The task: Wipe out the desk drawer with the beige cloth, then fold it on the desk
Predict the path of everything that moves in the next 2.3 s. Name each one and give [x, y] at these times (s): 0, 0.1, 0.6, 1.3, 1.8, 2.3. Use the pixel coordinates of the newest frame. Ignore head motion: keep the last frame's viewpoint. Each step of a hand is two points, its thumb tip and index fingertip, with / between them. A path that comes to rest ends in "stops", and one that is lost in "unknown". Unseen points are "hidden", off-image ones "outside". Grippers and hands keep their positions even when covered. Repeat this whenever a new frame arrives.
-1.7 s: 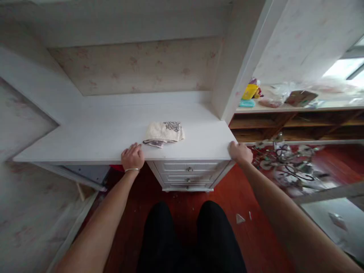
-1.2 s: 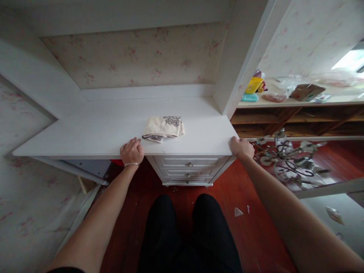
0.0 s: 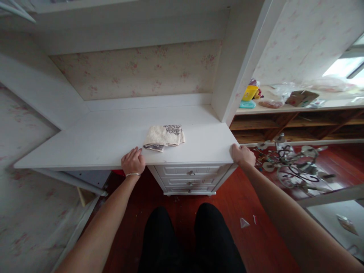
white wooden desk drawer: [191, 171] [191, 171] [191, 171] [191, 171] [190, 171] [193, 183]
right hand: [235, 145]/[238, 150] [235, 145]/[238, 150] [234, 145]/[238, 150] [193, 180]/[190, 172] [189, 172]/[189, 176] [193, 202]/[193, 207]

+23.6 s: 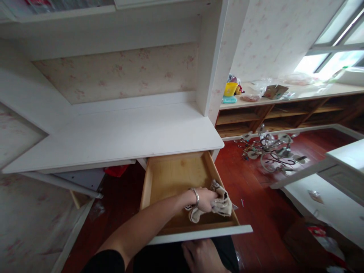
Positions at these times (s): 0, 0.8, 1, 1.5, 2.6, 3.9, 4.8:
beige patterned cloth: [216, 203] [166, 218] [160, 206] [154, 174] [168, 228] [213, 184] [244, 216]
left hand: [209, 212]/[217, 206] [159, 223]/[161, 227] [162, 217]/[159, 225] [156, 174]/[156, 179] [159, 240]/[169, 227] [218, 191]/[223, 185] [242, 230]/[255, 220]
right hand: [188, 246]/[185, 250] [188, 246]/[183, 246] [187, 245]/[183, 248] [188, 245]/[183, 249] [188, 246]/[181, 244] [187, 247]/[184, 251] [187, 245]/[181, 234]

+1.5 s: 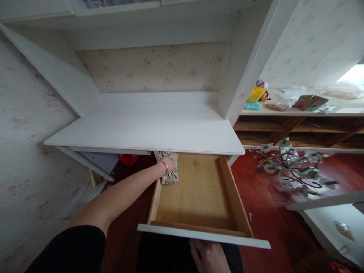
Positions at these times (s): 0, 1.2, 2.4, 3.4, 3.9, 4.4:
beige patterned cloth: [168, 168] [181, 222] [229, 189] [264, 229] [190, 225] [123, 191]
left hand: [169, 169]/[169, 173] [172, 231]/[181, 221] [234, 197]/[240, 193] [261, 243]/[278, 237] [181, 241]/[193, 240] [103, 208]/[114, 192]
right hand: [195, 244]/[190, 246] [195, 245]/[188, 240] [194, 245]/[191, 248] [194, 244]/[189, 231] [191, 246]/[190, 242] [194, 223]/[189, 224]

